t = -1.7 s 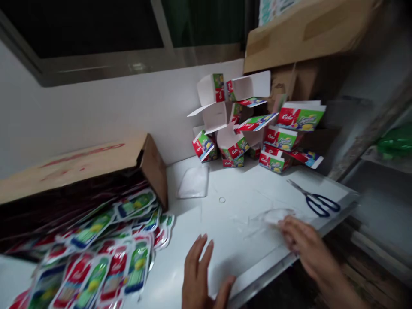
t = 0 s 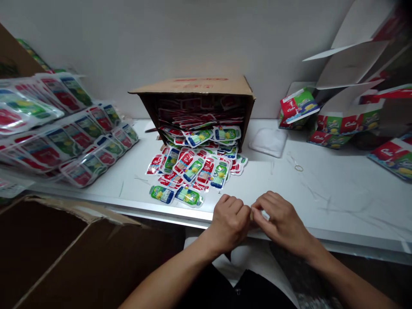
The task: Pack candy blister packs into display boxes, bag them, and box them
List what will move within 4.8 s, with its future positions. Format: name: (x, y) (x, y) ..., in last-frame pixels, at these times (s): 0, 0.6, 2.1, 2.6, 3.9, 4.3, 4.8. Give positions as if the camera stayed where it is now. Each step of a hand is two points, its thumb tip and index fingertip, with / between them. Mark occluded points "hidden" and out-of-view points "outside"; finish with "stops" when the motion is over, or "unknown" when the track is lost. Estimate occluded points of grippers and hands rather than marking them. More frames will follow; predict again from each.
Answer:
small round sponge cake: (241, 221) (242, 207) (244, 204) (226, 186) (236, 203) (240, 210) (243, 219)
clear plastic cake wrapper: (253, 218) (243, 208) (247, 205) (256, 207) (263, 193) stops
torn plastic wrapper strip: hidden (282, 194) (303, 217) stops
white paper cake liner: hidden hidden hidden (229, 190) (234, 203) (235, 209) (234, 207)
left hand: (248, 212)/(245, 218) (220, 207)/(225, 204) (245, 210)/(241, 201) (222, 187)/(224, 191) (237, 206)/(229, 192) (240, 218)/(232, 195) (232, 212)/(241, 208)
right hand: (255, 209)/(256, 217) (297, 183)/(295, 183) (261, 212)/(253, 200) (278, 207)/(272, 202) (252, 213)/(246, 207) (257, 209)/(253, 207) (254, 207)/(252, 212)

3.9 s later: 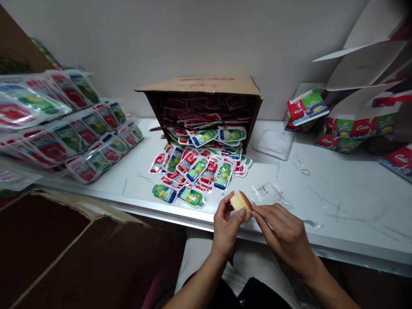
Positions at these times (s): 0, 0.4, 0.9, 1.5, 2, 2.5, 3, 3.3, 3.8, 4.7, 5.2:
small round sponge cake: (241, 205) (245, 213) (249, 223) (244, 223) (244, 225) (241, 221) (242, 230) (244, 232) (244, 221) hidden hidden
white paper cake liner: (239, 206) (241, 212) (239, 210) (242, 217) (251, 216) (241, 211) (255, 221) (258, 230) (257, 216) hidden hidden
left hand: (243, 209)/(234, 194) (246, 221)/(237, 197) (237, 215)/(246, 211) (254, 231)/(244, 218) (243, 225)/(241, 215) (245, 225)/(236, 211) (237, 225)/(239, 214) (237, 228)/(241, 217) (240, 222)/(241, 209) unknown
right hand: (259, 217)/(252, 211) (264, 213)/(259, 211) (261, 211)/(258, 216) (263, 226)/(257, 231) (264, 216)/(265, 220) (258, 224)/(251, 227) (266, 223)/(268, 227) (258, 220)/(261, 226) (261, 216)/(260, 226) unknown

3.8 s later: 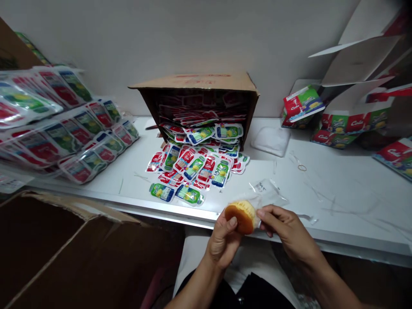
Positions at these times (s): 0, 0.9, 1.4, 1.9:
small round sponge cake: (241, 217) hidden hidden (261, 230)
white paper cake liner: (254, 212) hidden hidden (262, 205)

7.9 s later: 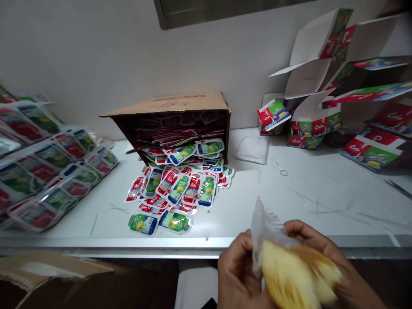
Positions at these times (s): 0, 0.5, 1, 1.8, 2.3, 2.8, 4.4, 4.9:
small round sponge cake: (297, 275) (315, 272) (332, 270) outside outside outside hidden (294, 220)
white paper cake liner: (267, 230) (281, 231) (295, 231) (342, 285) (339, 268) (336, 252) hidden hidden
red and green candy display box: (274, 114) (274, 114) (274, 114) (274, 114) (274, 114) (274, 114) (271, 103) (282, 87)

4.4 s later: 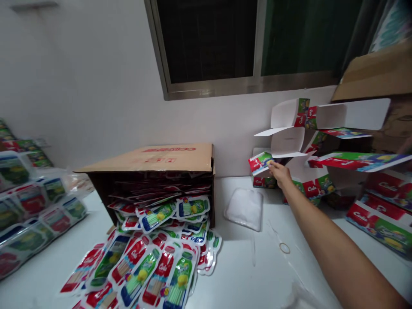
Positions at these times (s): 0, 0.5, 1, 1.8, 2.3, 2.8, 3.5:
red and green candy display box: (261, 163) (261, 175) hidden outside (225, 285) (228, 302) outside
right hand: (268, 164)/(268, 164) (299, 162)/(298, 151) unknown

